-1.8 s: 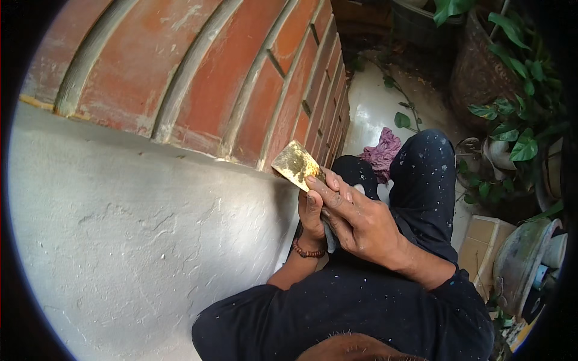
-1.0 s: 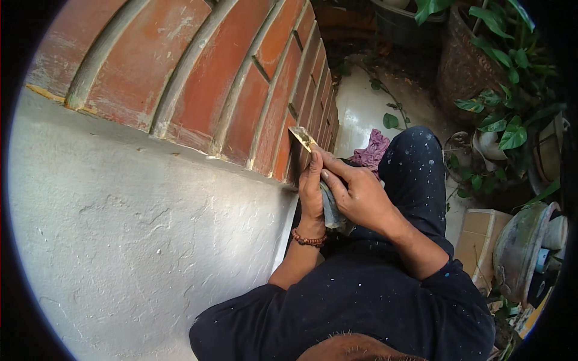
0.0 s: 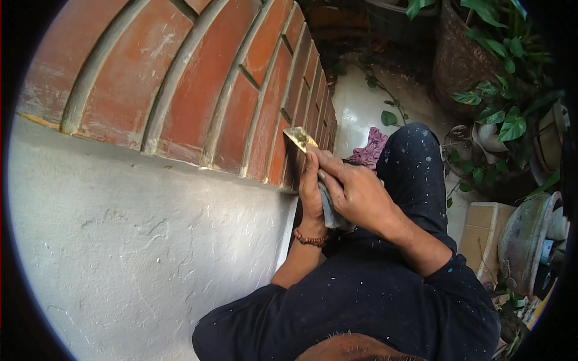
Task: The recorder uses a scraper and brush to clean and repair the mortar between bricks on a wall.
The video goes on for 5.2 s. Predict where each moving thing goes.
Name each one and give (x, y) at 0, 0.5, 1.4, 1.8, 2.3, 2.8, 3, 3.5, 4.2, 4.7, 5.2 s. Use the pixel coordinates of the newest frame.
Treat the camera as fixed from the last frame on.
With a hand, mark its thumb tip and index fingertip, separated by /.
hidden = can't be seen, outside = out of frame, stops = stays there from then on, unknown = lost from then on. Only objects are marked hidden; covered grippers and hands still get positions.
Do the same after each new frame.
metal scraper with black and yellow handle: (305, 143) (305, 142) (310, 132) (322, 140) (331, 125) (327, 79) (324, 141) (326, 106) (323, 98) (334, 70) (335, 82)
green, grey and pink patterned rag: (331, 211) (330, 210) (331, 202) (331, 197) (296, 157) (302, 101) (308, 144) (310, 120) (304, 102) (320, 100) (313, 124)
left hand: (304, 150)/(324, 161) (302, 152)/(326, 158) (303, 148)/(328, 151) (294, 147)/(320, 144) (329, 207)/(316, 191) (321, 208)/(315, 195) (315, 204)/(312, 191) (319, 182)/(315, 175) (317, 179)/(315, 171) (331, 165)/(323, 150) (340, 154)/(300, 128)
right hand: (328, 174)/(318, 150) (327, 174)/(317, 148) (328, 170)/(319, 144) (327, 169)/(338, 128) (302, 162)/(310, 144) (302, 97)/(314, 91) (310, 150)/(313, 140) (305, 118)/(307, 108) (302, 100)/(308, 89) (318, 80)/(321, 76) (308, 104)/(313, 101)

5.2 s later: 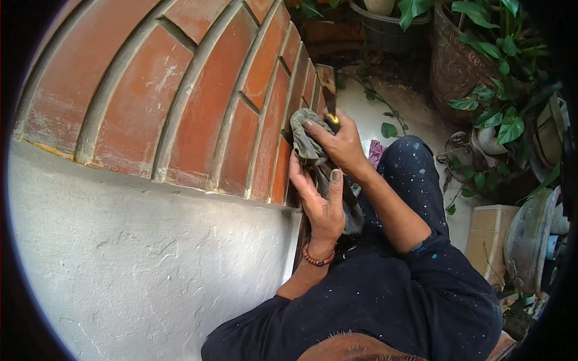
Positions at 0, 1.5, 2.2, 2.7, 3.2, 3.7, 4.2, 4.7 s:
metal scraper with black and yellow handle: (331, 103) (319, 75) (274, 14) outside (323, 152) (381, 135) (207, 46) (228, 17)
green, grey and pink patterned rag: (311, 144) (314, 130) (294, 100) (295, 88) (308, 184) (325, 169) (204, 86) (239, 98)
left hand: (337, 173)/(298, 150) (322, 178)/(299, 155) (309, 184)/(290, 156) (310, 178)/(296, 153) (304, 189)/(314, 160) (330, 181)/(315, 158) (296, 190)/(287, 158) (291, 189)/(291, 153)
right hand: (306, 126)/(310, 123) (303, 89)/(309, 88) (246, 37)/(257, 24) (248, 23)/(263, 15) (316, 183)/(313, 177) (358, 152)/(353, 143) (203, 97)/(199, 62) (205, 73)/(202, 39)

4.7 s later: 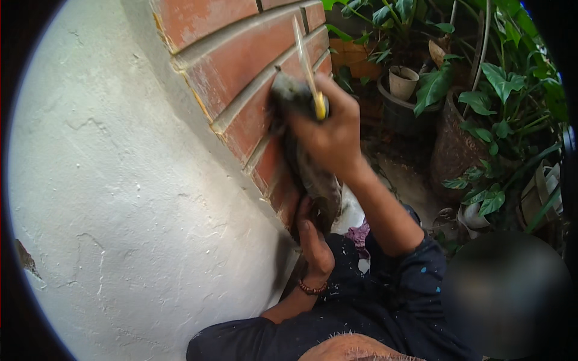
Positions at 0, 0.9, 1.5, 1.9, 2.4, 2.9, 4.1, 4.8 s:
metal scraper with black and yellow handle: (312, 87) (310, 180) (300, 194) (294, 203) (352, 233) (328, 212) (384, 212) (402, 213)
green, grey and pink patterned rag: (303, 140) (311, 201) (289, 107) (297, 216) (293, 242) (217, 80) (322, 201) (329, 184)
left hand: (303, 222)/(308, 196) (293, 221)/(310, 194) (321, 226)/(286, 199) (295, 239)/(287, 225) (301, 245)/(279, 238) (287, 44)/(300, 13) (331, 202)/(329, 185) (338, 189)/(333, 173)
right hand: (286, 115)/(292, 93) (313, 198)/(312, 184) outside (293, 210)/(289, 187) (343, 244)/(337, 237) (333, 223)/(334, 210) (385, 221)/(386, 211) (401, 223)/(403, 212)

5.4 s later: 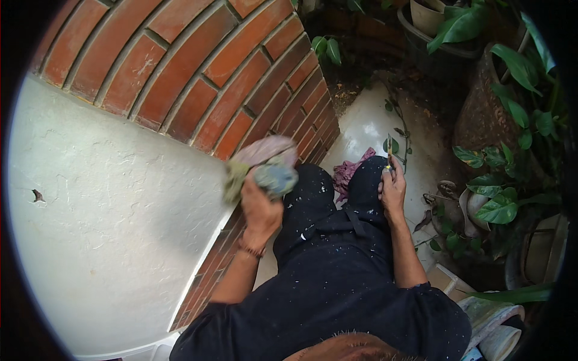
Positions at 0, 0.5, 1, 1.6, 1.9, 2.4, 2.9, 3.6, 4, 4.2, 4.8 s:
metal scraper with black and yellow handle: (388, 159) (408, 175) (399, 173) (398, 157) (409, 171) (398, 163) (361, 151) (393, 166) (387, 157) (381, 151) (373, 157)
green, grey and pink patterned rag: (262, 167) (324, 78) (285, 141) (316, 101) (314, 66) (260, 157) (277, 156) (280, 90) (217, 189) (251, 137) (283, 51)
left hand: (274, 192)/(254, 169) (328, 93)/(329, 86) (287, 161)/(282, 141) (317, 129)/(315, 107) (322, 78)/(323, 69) (267, 181)/(250, 155) (290, 184)/(271, 158) (290, 108)/(286, 89) (223, 211)/(190, 194) (266, 165)/(247, 139) (295, 65)/(292, 46)
right hand: (385, 171)/(391, 157) (402, 187)/(409, 174) (394, 181)/(402, 168) (393, 170)/(399, 154) (403, 181)/(411, 167) (394, 172)/(401, 159) (359, 166)/(363, 149) (389, 178)/(395, 164) (383, 168)/(387, 154) (379, 162)/(382, 148) (370, 167)/(375, 152)

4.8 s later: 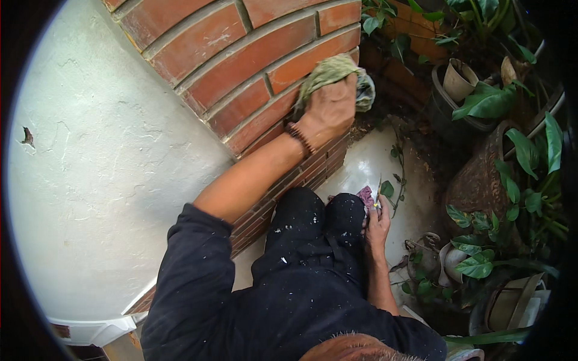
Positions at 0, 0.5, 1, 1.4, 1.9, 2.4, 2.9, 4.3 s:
metal scraper with black and yellow handle: (377, 199) (388, 201) (397, 210) (391, 207) (397, 209) (396, 214) (389, 202) (386, 205)
green, grey and pink patterned rag: (337, 79) (263, 138) (322, 96) (272, 131) (347, 71) (320, 96) (275, 158) (242, 197)
left hand: (344, 97)/(346, 79) (262, 166)/(261, 134) (321, 115)/(322, 94) (267, 160)/(269, 127) (351, 88)/(355, 75) (318, 119)/(324, 89) (281, 189)/(281, 165) (248, 218)/(222, 195)
right hand: (372, 207)/(380, 195) (382, 211)/(389, 199) (391, 218)/(398, 207) (385, 217)/(392, 206) (390, 219)/(398, 206) (390, 222)/(397, 212) (383, 211)/(389, 200) (382, 214)/(387, 203)

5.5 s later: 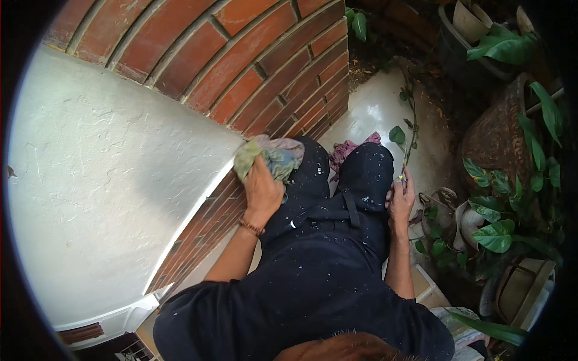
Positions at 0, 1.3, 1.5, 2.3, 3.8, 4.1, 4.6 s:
metal scraper with black and yellow handle: (402, 172) (394, 152) (397, 160) (374, 139) (371, 136) (317, 126) (235, 224)
green, grey and pink patterned rag: (269, 158) (347, 54) (353, 51) (294, 150) (239, 202) (213, 217) (256, 192)
left hand: (272, 176)/(262, 156) (350, 72)/(352, 64) (355, 67)/(356, 59) (295, 172)/(284, 148) (240, 217)/(219, 204) (212, 232)/(192, 223) (233, 227)/(223, 203)
right hand: (397, 180)/(405, 168) (389, 166)/(398, 150) (390, 172)/(398, 157) (370, 153)/(376, 137) (369, 147)/(373, 134) (323, 148)/(328, 121) (264, 236)/(245, 207)

